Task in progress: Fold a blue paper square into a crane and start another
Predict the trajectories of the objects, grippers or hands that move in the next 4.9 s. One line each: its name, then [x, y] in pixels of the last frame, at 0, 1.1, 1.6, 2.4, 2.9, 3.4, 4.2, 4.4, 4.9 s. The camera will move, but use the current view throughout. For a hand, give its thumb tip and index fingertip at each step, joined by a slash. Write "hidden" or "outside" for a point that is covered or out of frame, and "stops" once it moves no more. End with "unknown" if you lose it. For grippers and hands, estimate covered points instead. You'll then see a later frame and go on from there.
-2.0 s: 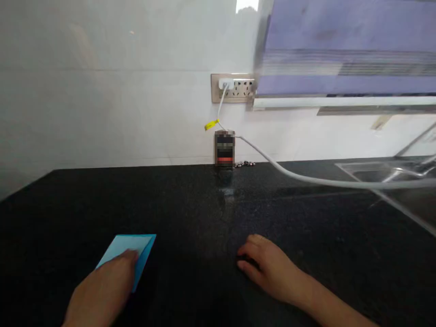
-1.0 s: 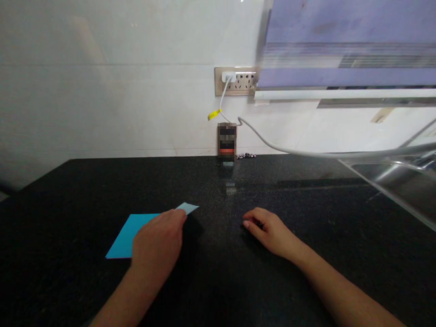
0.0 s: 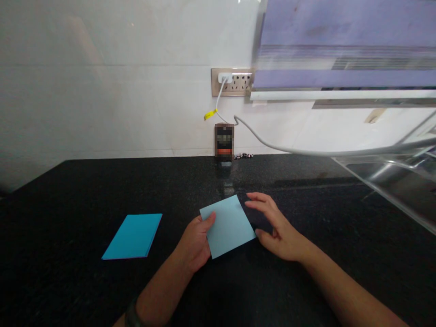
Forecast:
light blue paper sheet: [228, 226] [238, 227] [237, 228] [235, 224] [234, 224] [231, 220] [231, 234] stops
left hand: [219, 213]/[223, 209] [238, 231]/[239, 224] [236, 225]/[236, 225] [231, 220]/[232, 220] [233, 221]/[232, 220] [222, 217]/[219, 220] [228, 225]/[228, 225] stops
right hand: [254, 231]/[243, 206] [248, 222]/[248, 221] [244, 224]/[254, 230] [248, 214]/[257, 230] [249, 214]/[256, 229] [244, 212]/[246, 223] [241, 222]/[242, 228] stops

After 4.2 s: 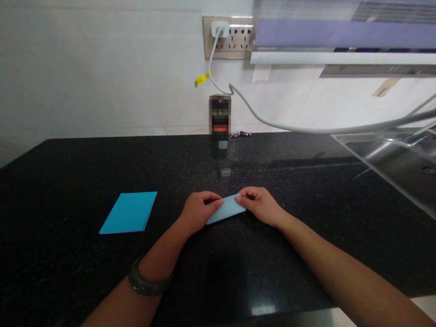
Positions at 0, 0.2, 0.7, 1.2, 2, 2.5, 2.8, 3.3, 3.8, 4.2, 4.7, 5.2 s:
light blue paper sheet: [226, 209] [226, 208] [227, 208] [234, 200] [229, 205] [228, 203] [228, 203] [225, 216] [233, 204] [235, 206] stops
left hand: [223, 201]/[223, 202] [222, 201]/[223, 204] [222, 201]/[223, 204] [227, 197]/[227, 199] [229, 199]/[228, 205] [227, 198]/[226, 204] [228, 197]/[226, 200] [229, 202]/[213, 182] [239, 223]/[232, 202] [244, 232]/[233, 204] [246, 236]/[234, 206] [245, 236]/[234, 204]
right hand: [235, 198]/[237, 203] [235, 198]/[237, 204] [234, 198]/[238, 203] [226, 206]/[227, 202] [234, 195]/[236, 200] [234, 196]/[235, 201] [234, 195]/[236, 202] [228, 208]/[231, 213] [236, 200]/[240, 211] [239, 202]/[243, 208] [247, 215]/[238, 210] [242, 191]/[237, 185]

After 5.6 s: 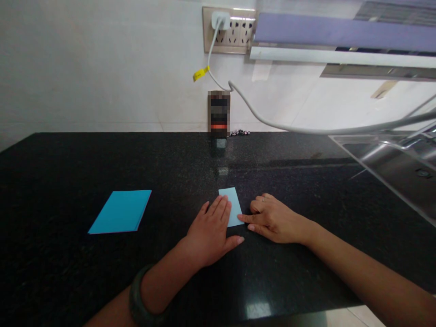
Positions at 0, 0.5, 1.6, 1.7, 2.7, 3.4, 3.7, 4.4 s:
light blue paper sheet: [232, 206] [233, 207] [229, 209] [229, 205] [230, 200] [230, 198] [229, 191] [228, 201]
right hand: [251, 230]/[238, 219] [253, 236]/[239, 225] [240, 236]/[234, 219] [238, 222]/[235, 219] [237, 193]/[238, 198] [235, 198]/[236, 200] [238, 194]/[238, 194] [229, 195]/[234, 196]

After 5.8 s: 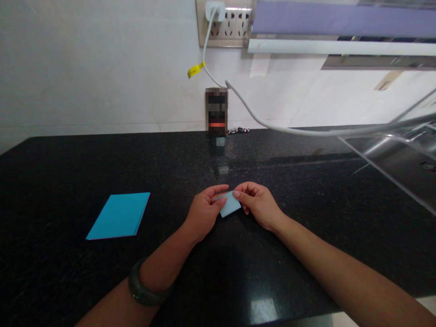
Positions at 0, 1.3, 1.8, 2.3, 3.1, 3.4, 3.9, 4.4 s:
left hand: [229, 198]/[229, 187] [225, 194]/[225, 196] [227, 196]/[228, 200] [228, 198]/[227, 200] [226, 195]/[226, 198] [226, 195]/[225, 197] [233, 203]/[233, 206] [228, 198]/[228, 200]
right hand: [233, 192]/[236, 194] [231, 205]/[232, 204] [230, 198]/[232, 205] [235, 202]/[237, 206] [232, 200]/[236, 206] stops

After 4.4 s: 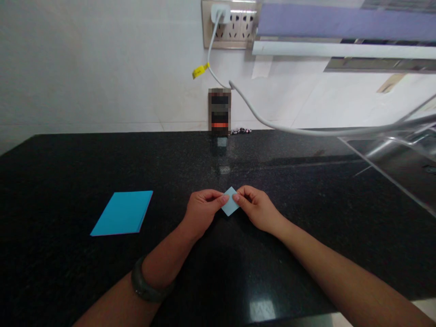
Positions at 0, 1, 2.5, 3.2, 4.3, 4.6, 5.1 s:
left hand: [230, 197]/[230, 199] [227, 194]/[228, 199] [231, 213]/[222, 199] [234, 207]/[222, 178] [233, 215]/[229, 209] [231, 215]/[230, 203] [231, 215]/[231, 203]
right hand: [234, 196]/[237, 203] [238, 199]/[245, 211] [234, 207]/[232, 198] [238, 202]/[237, 200] [242, 198]/[243, 199] [241, 197]/[235, 194] [239, 207]/[231, 202]

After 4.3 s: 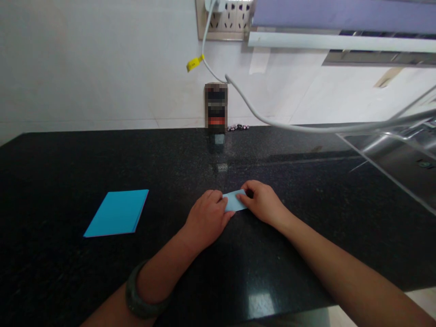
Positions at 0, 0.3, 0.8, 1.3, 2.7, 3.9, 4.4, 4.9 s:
left hand: [231, 212]/[227, 206] [229, 212]/[228, 200] [229, 212]/[229, 200] [229, 213]/[229, 200] [229, 214]/[228, 199] [229, 214]/[227, 199] [236, 219]/[234, 196] [240, 220]/[231, 196]
right hand: [240, 195]/[241, 197] [239, 195]/[233, 192] [237, 204]/[229, 200] [240, 205]/[230, 204] [240, 208]/[234, 204] [242, 212]/[232, 206] stops

